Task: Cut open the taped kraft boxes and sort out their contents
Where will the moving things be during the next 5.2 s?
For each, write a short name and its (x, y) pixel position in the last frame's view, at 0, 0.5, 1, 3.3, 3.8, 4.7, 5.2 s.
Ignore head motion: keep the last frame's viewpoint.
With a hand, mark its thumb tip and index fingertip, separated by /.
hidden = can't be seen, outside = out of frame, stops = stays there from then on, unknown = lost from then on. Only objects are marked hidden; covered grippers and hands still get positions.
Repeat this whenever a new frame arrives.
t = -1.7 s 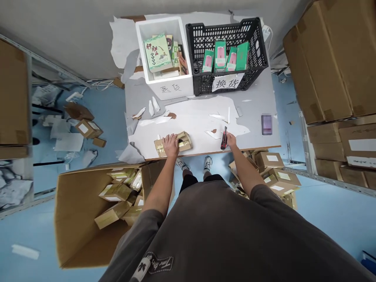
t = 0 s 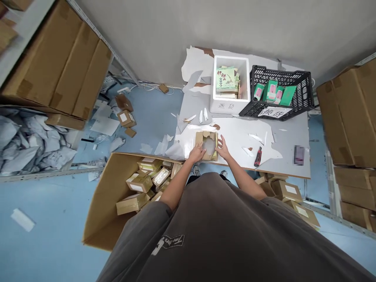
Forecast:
small taped kraft box: (207, 146) (209, 147) (210, 148) (213, 147) (210, 146) (198, 143) (198, 143)
translucent white wrapping sheet: (209, 146) (209, 146) (209, 146) (212, 145) (209, 144) (245, 150) (245, 150)
left hand: (205, 149)/(204, 152) (207, 165)/(206, 152) (207, 165)/(207, 161) (213, 165)/(210, 163) (212, 163)/(210, 161) (234, 144)/(230, 140) (240, 150)/(235, 146)

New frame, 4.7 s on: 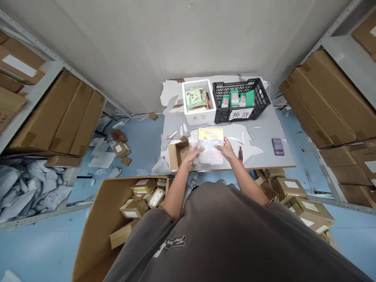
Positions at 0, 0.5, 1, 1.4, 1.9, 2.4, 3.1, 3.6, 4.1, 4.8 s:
yellow and blue cartoon book: (210, 143) (216, 146) (211, 153) (211, 154) (214, 151) (215, 153) (216, 151) (216, 154) stops
translucent white wrapping sheet: (210, 149) (218, 150) (209, 154) (206, 153) (204, 152) (208, 151) (204, 152) (207, 152) (211, 151) (220, 152)
left hand: (203, 146)/(202, 144) (213, 151)/(210, 149) (209, 157)/(207, 156) (203, 167)/(203, 159) (204, 168)/(201, 161) (200, 171)/(198, 163) (200, 173)/(199, 163) (200, 172)/(198, 163) (211, 166)/(208, 157) (212, 161)/(209, 158)
right hand: (214, 145)/(218, 138) (218, 149)/(222, 140) (211, 159)/(212, 153) (203, 158)/(209, 151) (211, 152)/(212, 145) (219, 153)/(223, 146) (215, 154)/(216, 147) (221, 156)/(222, 151) (221, 155)/(219, 153) (221, 158)/(221, 154)

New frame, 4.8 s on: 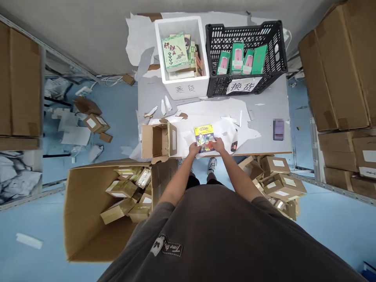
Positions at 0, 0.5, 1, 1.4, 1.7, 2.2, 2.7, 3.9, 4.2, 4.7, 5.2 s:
yellow and blue cartoon book: (205, 139) (208, 134) (200, 98) (198, 84) (201, 96) (203, 91) (193, 97) (175, 40) stops
translucent white wrapping sheet: (216, 139) (216, 139) (216, 139) (216, 139) (216, 139) (216, 139) (216, 139) (216, 139) (216, 139) (216, 139) (205, 148)
left hand: (201, 147)/(198, 143) (203, 143)/(200, 135) (186, 130)/(179, 109) (215, 127)/(202, 97) (191, 128)/(180, 95) (210, 133)/(194, 96) (177, 134)/(166, 92) (143, 21)/(130, 11) (145, 53)/(139, 39) (190, 136)/(187, 125) (195, 153)/(196, 152)
right hand: (212, 144)/(212, 138) (211, 142)/(214, 134) (214, 126)/(213, 107) (198, 130)/(202, 104) (208, 124)/(214, 101) (202, 133)/(209, 106) (203, 127)/(207, 106) (185, 23)/(193, 19) (194, 54)/(200, 45) (216, 132)/(220, 124) (218, 146)/(217, 145)

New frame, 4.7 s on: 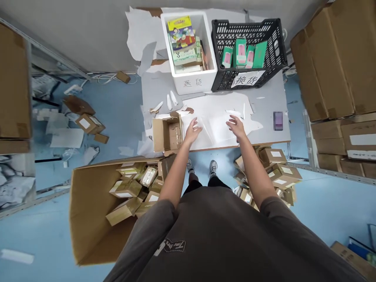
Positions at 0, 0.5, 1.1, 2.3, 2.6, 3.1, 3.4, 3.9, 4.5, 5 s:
small taped kraft box: (169, 134) (169, 134) (169, 134) (181, 136) (215, 132) (342, 187) (336, 202) hidden hidden hidden
translucent white wrapping sheet: (214, 131) (212, 140) (192, 122) (179, 135) (212, 132) (340, 184) (333, 210) hidden hidden hidden
left hand: (201, 127)/(197, 116) (202, 146)/(203, 144) (202, 142)/(201, 137) (175, 153)/(178, 152) (208, 153)/(210, 154) (321, 193)/(327, 194) (326, 199)/(340, 201) (250, 157)/(254, 144) (140, 224)/(126, 220) (133, 223)/(118, 223)
right hand: (226, 121)/(228, 115) (224, 138)/(223, 137) (201, 130)/(207, 127) (190, 158)/(189, 144) (217, 157)/(220, 146) (311, 203)/(329, 196) (332, 214)/(349, 213) (286, 155)/(296, 141) (160, 195)/(146, 183) (127, 212)/(109, 208)

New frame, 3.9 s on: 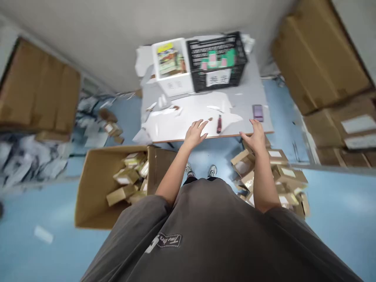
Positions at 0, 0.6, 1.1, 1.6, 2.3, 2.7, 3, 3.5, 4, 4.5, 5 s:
oblong taped kraft box: (118, 197) (118, 197) (118, 197) (120, 195) (96, 204) (107, 172) (154, 133) (182, 121) (182, 117) stops
left hand: (205, 134)/(207, 122) (114, 191)/(105, 186) (118, 202)/(108, 201) (123, 194)/(119, 190) (102, 211)/(87, 205) (110, 181)/(93, 169) (153, 142)/(146, 126) (177, 130)/(174, 118) (184, 133)/(182, 119) (182, 129)/(181, 117) (176, 118)/(176, 112)
right hand: (240, 132)/(248, 118) (127, 162)/(118, 151) (114, 189)/(101, 183) (126, 201)/(119, 192) (111, 202)/(91, 201) (125, 171)/(104, 163) (167, 137)/(154, 123) (191, 129)/(186, 115) (184, 130)/(191, 119) (187, 129)/(186, 119) (182, 115)/(183, 110)

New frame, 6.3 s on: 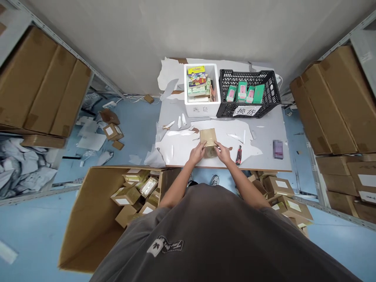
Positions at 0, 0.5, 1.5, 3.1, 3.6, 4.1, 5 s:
red and black utility knife: (239, 155) (239, 155) (239, 155) (239, 155) (238, 152) (228, 140) (206, 138)
oblong taped kraft box: (209, 143) (205, 144) (203, 142) (203, 137) (205, 143) (208, 144) (208, 140)
left hand: (204, 149)/(206, 141) (204, 137)/(202, 132) (200, 134)/(199, 131) (199, 144)/(198, 128) (201, 152)/(199, 132) (206, 153)/(201, 133) (209, 149)/(204, 134)
right hand: (215, 146)/(213, 140) (204, 134)/(207, 130) (208, 133)/(206, 131) (218, 139)/(220, 131) (237, 153)/(239, 152) (227, 141)/(228, 136) (204, 143)/(208, 135)

